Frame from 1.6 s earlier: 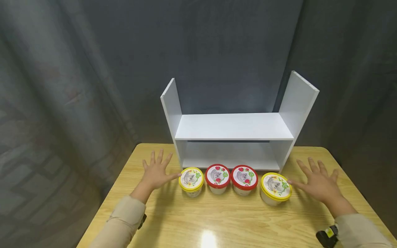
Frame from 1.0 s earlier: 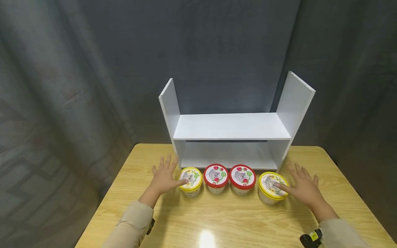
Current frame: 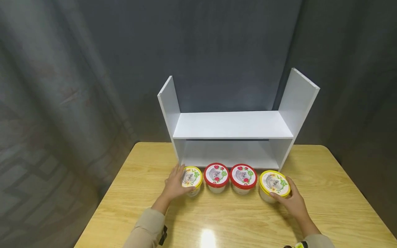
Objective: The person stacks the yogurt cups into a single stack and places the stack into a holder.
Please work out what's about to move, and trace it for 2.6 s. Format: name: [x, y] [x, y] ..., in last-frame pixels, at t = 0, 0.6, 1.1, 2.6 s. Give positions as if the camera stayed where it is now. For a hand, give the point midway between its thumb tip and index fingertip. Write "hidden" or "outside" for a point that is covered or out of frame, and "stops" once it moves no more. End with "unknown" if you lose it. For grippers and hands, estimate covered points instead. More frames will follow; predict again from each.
yogurt cup with yellow lid: [192, 180] [191, 180] [188, 178] [224, 172]
left hand: [191, 178] [191, 180] [187, 178] [224, 169]

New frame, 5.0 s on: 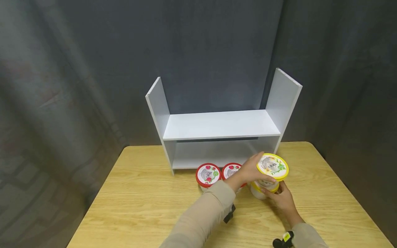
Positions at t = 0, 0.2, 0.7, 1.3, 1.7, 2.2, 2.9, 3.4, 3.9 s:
left hand: [275, 168] [273, 166] [260, 173] [233, 172] [218, 170] [207, 175] [208, 178] [208, 179] [207, 175]

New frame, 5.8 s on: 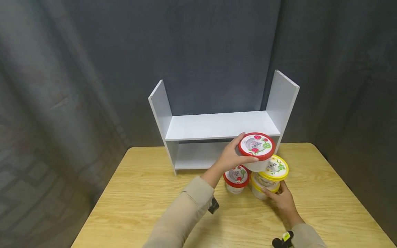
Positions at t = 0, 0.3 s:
yogurt cup with red lid: [256, 151] [266, 152]
left hand: [255, 145] [265, 145]

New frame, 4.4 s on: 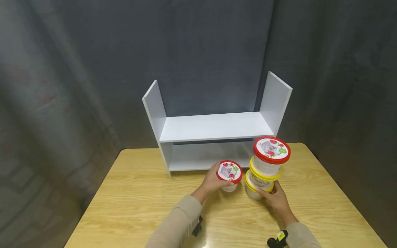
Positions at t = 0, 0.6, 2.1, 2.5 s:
yogurt cup with red lid: [230, 175] [226, 167] [240, 141] [249, 134]
left hand: [230, 173] [227, 164] [239, 134] [248, 125]

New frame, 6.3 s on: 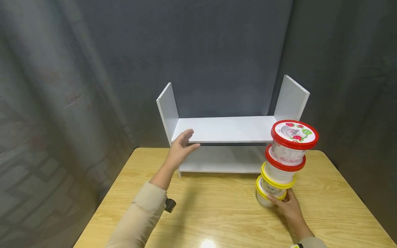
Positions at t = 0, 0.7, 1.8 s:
left hand: [198, 137] [167, 130] [167, 120]

